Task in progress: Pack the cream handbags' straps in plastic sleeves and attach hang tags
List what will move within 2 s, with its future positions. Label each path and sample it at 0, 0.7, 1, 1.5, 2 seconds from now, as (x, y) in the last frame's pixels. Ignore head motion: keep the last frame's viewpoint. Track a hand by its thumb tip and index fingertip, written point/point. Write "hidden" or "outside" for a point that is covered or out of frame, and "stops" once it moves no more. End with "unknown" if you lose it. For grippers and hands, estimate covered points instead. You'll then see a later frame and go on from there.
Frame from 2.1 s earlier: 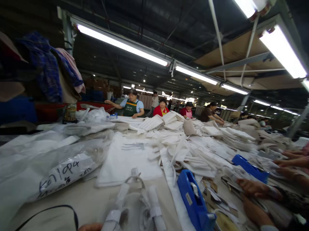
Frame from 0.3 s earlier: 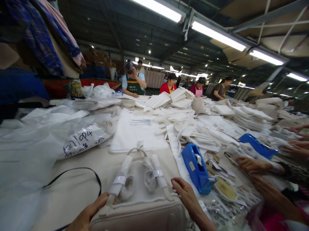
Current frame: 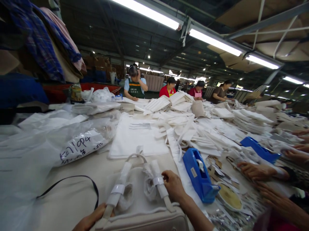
cream handbag with wrapped straps: (140, 217) (140, 217) (138, 222) (139, 230) (133, 230)
right hand: (162, 180)/(160, 179) (158, 178)/(159, 180) (159, 175)/(159, 179) (159, 175)/(161, 179) (161, 220)/(165, 214)

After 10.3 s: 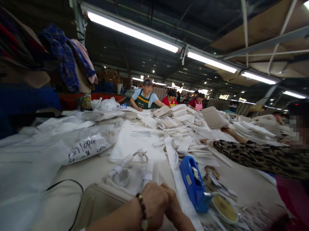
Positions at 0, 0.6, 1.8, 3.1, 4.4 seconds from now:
cream handbag with wrapped straps: (113, 200) (131, 214) (127, 216) (121, 218) (138, 196)
left hand: (164, 212)/(168, 208) (99, 216)/(107, 182) (112, 203)/(115, 192) (112, 191)/(106, 193) (137, 166)/(138, 170)
right hand: (156, 194)/(154, 200) (165, 203)/(160, 200) (151, 212)/(149, 206) (147, 204)/(139, 193) (227, 204)/(224, 203)

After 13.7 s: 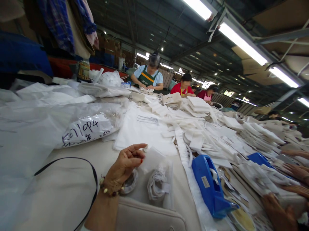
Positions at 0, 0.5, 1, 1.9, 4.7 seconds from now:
cream handbag with wrapped straps: (145, 215) (145, 215) (145, 215) (140, 220) (143, 219)
translucent plastic sleeve: (154, 160) (154, 173) (148, 165) (138, 167) (149, 209)
left hand: (144, 159)/(145, 146) (149, 174)/(149, 163) (149, 164)/(149, 164) (141, 175)/(144, 171) (148, 181)/(154, 180)
right hand: (266, 213)/outside (261, 210)/outside (259, 230)/outside (137, 230)/(139, 226) outside

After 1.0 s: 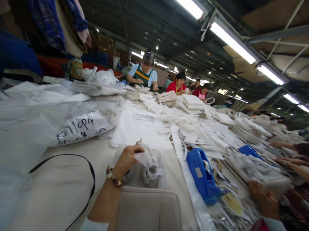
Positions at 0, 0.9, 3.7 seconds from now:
cream handbag with wrapped straps: (145, 205) (137, 208) (140, 207)
translucent plastic sleeve: (144, 157) (135, 160) (145, 198)
left hand: (145, 157)/(145, 156) (137, 167)/(140, 164) (145, 174)/(151, 172)
right hand: (243, 208)/outside (135, 217)/(137, 214) outside/(134, 229)

